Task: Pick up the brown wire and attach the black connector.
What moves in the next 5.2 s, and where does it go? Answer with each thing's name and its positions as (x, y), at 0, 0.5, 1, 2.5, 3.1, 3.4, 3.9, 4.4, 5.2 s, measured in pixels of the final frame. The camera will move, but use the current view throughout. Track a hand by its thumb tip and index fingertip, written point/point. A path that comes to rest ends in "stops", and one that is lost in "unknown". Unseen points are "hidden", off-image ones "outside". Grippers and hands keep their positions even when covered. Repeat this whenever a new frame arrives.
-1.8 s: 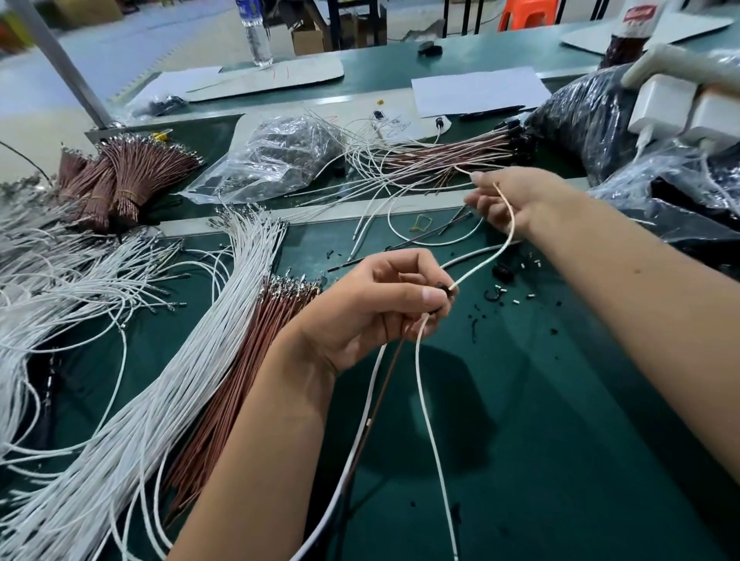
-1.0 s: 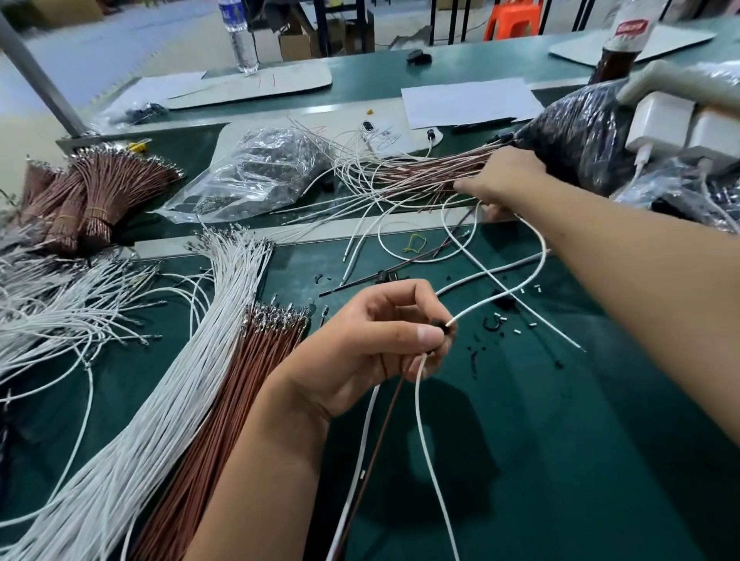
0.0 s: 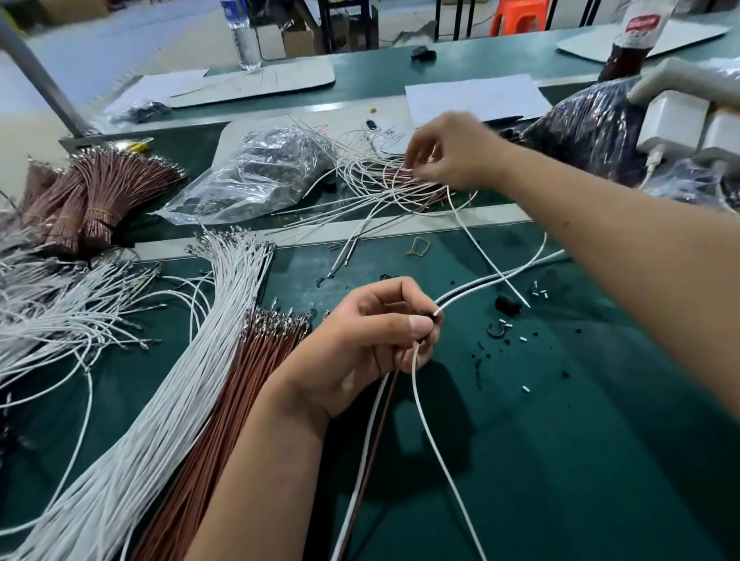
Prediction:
black connector: (429, 318) (432, 321) hidden (320, 281) (326, 290) (408, 297) (429, 291) (388, 273) (411, 288)
white wire: (416, 346) (420, 348) (433, 392) (326, 274) (336, 278) (414, 287) (443, 322) (438, 423) (473, 500)
brown wire: (377, 437) (376, 448) (384, 454) (310, 444) (309, 437) (381, 436) (483, 445) (437, 424) (438, 456)
brown and white wire pair with connector: (399, 202) (396, 198) (388, 234) (365, 227) (396, 193) (415, 188) hidden hidden hidden
left hand: (431, 333)/(431, 317) (437, 337)/(433, 322) (423, 352)/(435, 351) (316, 289)/(322, 280) (325, 298)/(329, 287) (405, 312)/(407, 296) (439, 304)/(425, 289) (388, 274)/(386, 267) (426, 299)/(402, 285)
right hand: (423, 173)/(409, 171) (419, 163)/(412, 170) (242, 343)/(229, 360) (407, 247)/(401, 247) (478, 122)/(476, 118) (527, 88)/(503, 95) (439, 296)/(446, 325) (445, 429)/(453, 444) (425, 403)/(442, 422)

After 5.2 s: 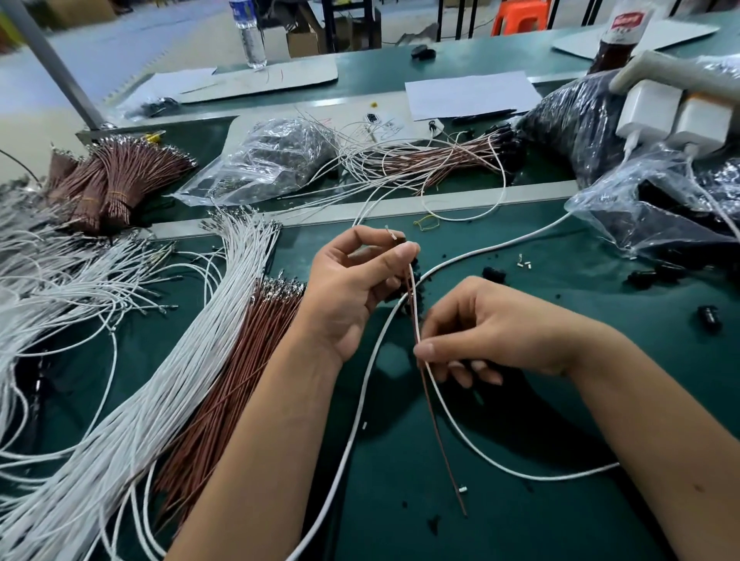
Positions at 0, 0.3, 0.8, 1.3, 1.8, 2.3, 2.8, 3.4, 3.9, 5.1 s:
black connector: (404, 246) (423, 254) (431, 261) (436, 260) (431, 253) (422, 246) (423, 244) (429, 257) (427, 249) (430, 254)
white wire: (456, 426) (453, 448) (461, 454) (456, 459) (460, 466) (502, 457) (530, 394) (535, 392) (532, 380) (531, 379)
brown wire: (427, 391) (430, 390) (435, 398) (428, 395) (428, 390) (424, 382) (422, 368) (422, 359) stops
left hand: (416, 255)/(396, 244) (437, 277)/(417, 254) (439, 290)/(429, 257) (444, 289)/(436, 256) (445, 277)/(432, 249) (429, 266)/(421, 242) (432, 270)/(425, 241) (435, 282)/(427, 248) stops
right hand: (416, 351)/(431, 366) (425, 279)/(428, 291) (431, 284)/(438, 286) (432, 289)/(447, 292) (431, 300)/(446, 297) (428, 286)/(426, 294) (430, 271)/(427, 281) (436, 258)/(431, 253) (441, 252)/(425, 246) (442, 254)/(432, 252)

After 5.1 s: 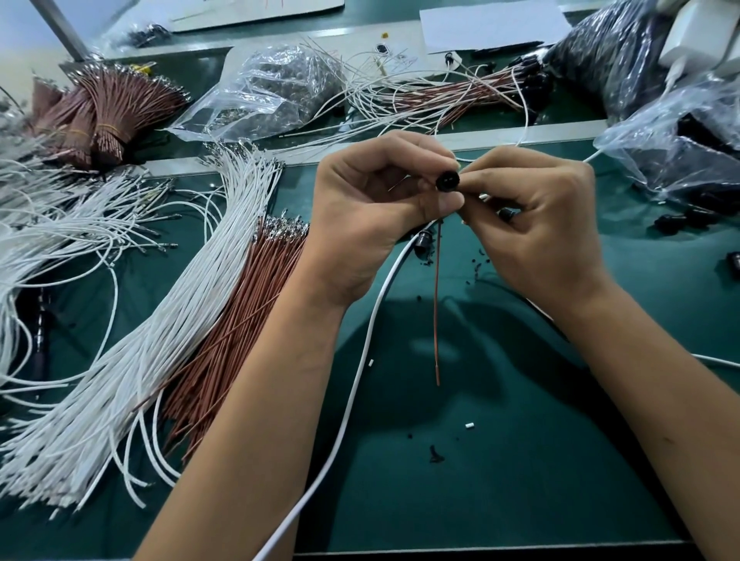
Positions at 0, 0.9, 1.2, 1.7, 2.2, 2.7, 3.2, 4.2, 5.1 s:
black connector: (447, 182) (420, 159) (419, 157) (394, 162) (417, 183) (383, 230) (399, 226) (426, 217) (424, 209)
white wire: (547, 317) (555, 336) (555, 336) (534, 343) (546, 372) (443, 451) (426, 430) (491, 413) (491, 392)
brown wire: (436, 291) (441, 291) (445, 291) (420, 297) (402, 299) (345, 348) (350, 350) (382, 308) (374, 325)
left hand: (455, 215)/(447, 170) (439, 191)/(432, 173) (440, 183)/(429, 174) (415, 176)/(410, 171) (429, 198)/(422, 194) (394, 247)/(399, 234) (407, 254)/(398, 234) (435, 243)/(429, 216) (435, 235)/(425, 213)
right hand: (459, 186)/(448, 184) (435, 209)/(434, 216) (430, 216)/(436, 222) (508, 171)/(497, 176) (570, 180)/(548, 186) (343, 201)/(320, 202) (333, 191)/(329, 195) (467, 183)/(465, 172) (435, 200)/(436, 202)

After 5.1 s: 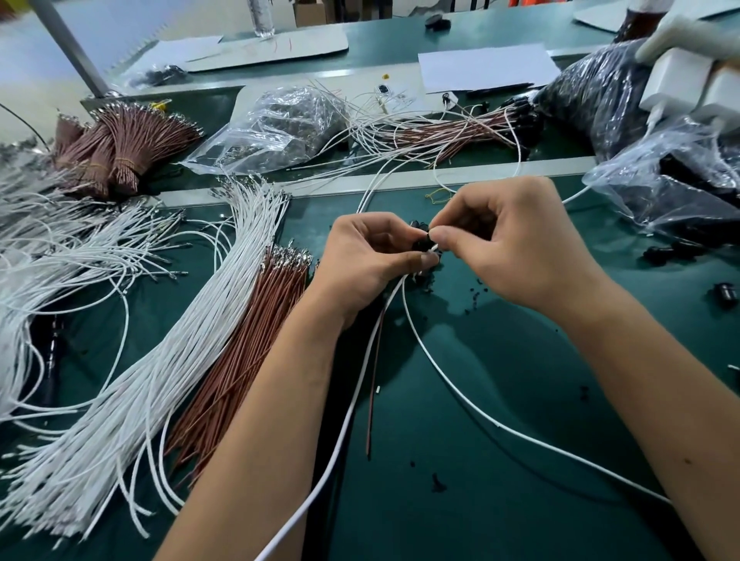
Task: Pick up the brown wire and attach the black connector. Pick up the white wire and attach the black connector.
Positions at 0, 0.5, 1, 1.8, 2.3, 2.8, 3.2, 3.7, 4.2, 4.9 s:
black connector: (424, 242) (425, 243) (432, 250) (423, 236) (422, 239) (420, 226) (476, 138) (552, 75) hidden hidden
white wire: (491, 420) (486, 397) (495, 416) (489, 403) (485, 404) (483, 393) (567, 361) (425, 115) hidden hidden
brown wire: (377, 353) (375, 350) (372, 360) (371, 355) (369, 359) (378, 345) (466, 265) (473, 99) hidden hidden
left hand: (435, 266)/(426, 246) (434, 261)/(424, 243) (443, 269)/(434, 248) (434, 252)/(420, 244) (435, 254)/(423, 244) (434, 244)/(406, 229) (470, 200)/(485, 222) (418, 114)/(416, 136) (466, 179)/(460, 185) (289, 192)/(292, 195)
right hand: (434, 234)/(436, 236) (436, 241)/(439, 241) (439, 253)/(442, 250) (427, 223)/(436, 235) (424, 227)/(433, 242) (421, 234)/(430, 233) (473, 136)/(475, 140) (549, 64)/(544, 65) (476, 195)/(496, 195) (358, 278)/(347, 262)

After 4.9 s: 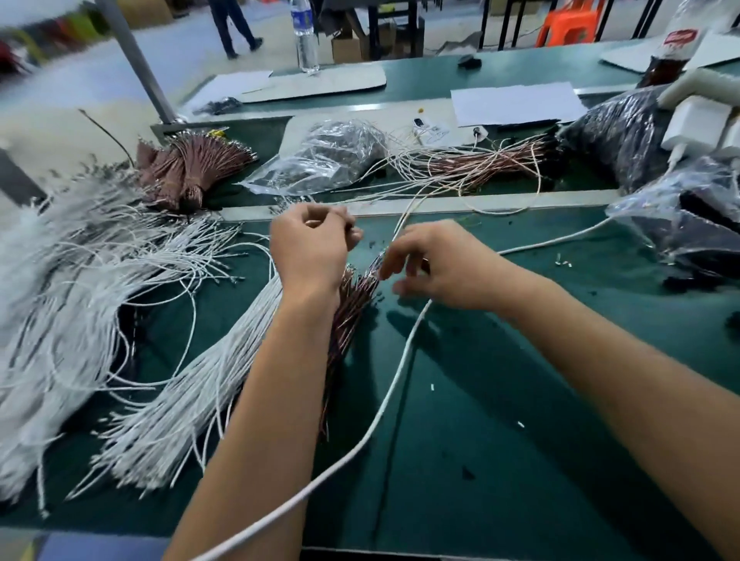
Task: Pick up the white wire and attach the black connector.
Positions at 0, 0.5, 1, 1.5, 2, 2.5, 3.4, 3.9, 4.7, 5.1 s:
black connector: hidden hidden hidden (432, 252) (458, 255) (461, 249) (469, 244) (473, 243) (471, 247) (470, 249)
brown wire: hidden (346, 330) (464, 158) (546, 209) (564, 203) (564, 205) (566, 208) (559, 213) (536, 216) (475, 213)
left hand: (340, 214)/(343, 216) (379, 233)/(382, 264) (455, 202)/(471, 224) (438, 254)/(437, 218) (465, 273)/(446, 250) (462, 264)/(460, 247) (472, 261)/(472, 237) (478, 259)/(454, 230) (478, 264)/(467, 251) (481, 260)/(466, 246)
right hand: (396, 290)/(386, 276) (422, 221)/(419, 221) (450, 257)/(453, 269) (502, 229)/(501, 232) (490, 231)/(491, 231) (492, 231)/(494, 233) (498, 226)/(497, 225) (495, 228)/(494, 229) (499, 221)/(481, 239) (474, 237)/(455, 237)

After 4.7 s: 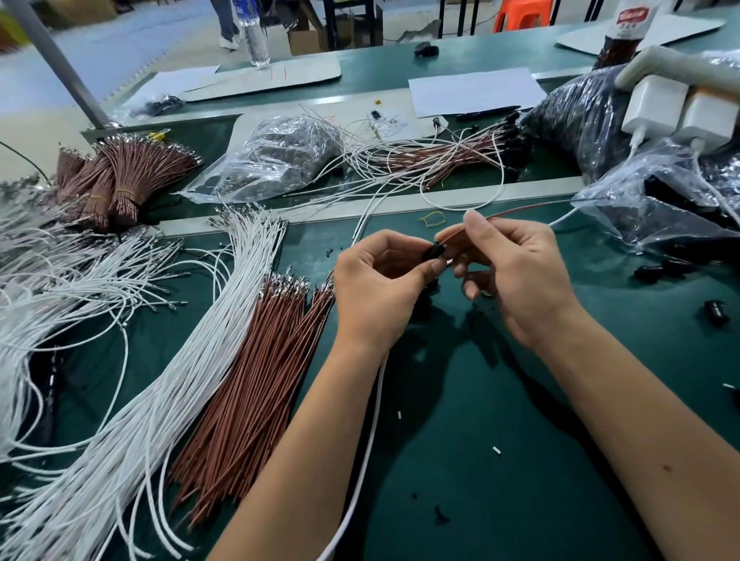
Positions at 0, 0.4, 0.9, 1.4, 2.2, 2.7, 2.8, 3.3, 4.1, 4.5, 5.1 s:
black connector: (434, 252) (432, 254) (371, 231) (404, 243) (419, 236) (411, 228) (408, 231) (394, 226) (410, 236) (410, 231) (411, 227)
brown wire: (499, 214) (435, 214) (394, 272) (447, 336) (465, 329) (425, 251) (424, 252) (416, 256) (422, 254) stops
left hand: (442, 270)/(430, 256) (445, 266)/(428, 251) (367, 219)/(358, 218) (413, 240)/(401, 234) (431, 253)/(414, 241) (423, 242)/(410, 234) (419, 243)/(410, 235) (408, 234)/(403, 233) (406, 234)/(407, 236) (420, 245)/(408, 234) (417, 246)/(405, 234)
right hand: (461, 221)/(443, 242) (436, 240)/(415, 242) (429, 335)/(440, 344) (416, 302)/(422, 311) (433, 269)/(425, 280) (425, 256)/(423, 273) (427, 255)/(421, 272) (424, 264)/(421, 278) (427, 258)/(423, 278) (431, 260)/(425, 276) (430, 266)/(428, 277)

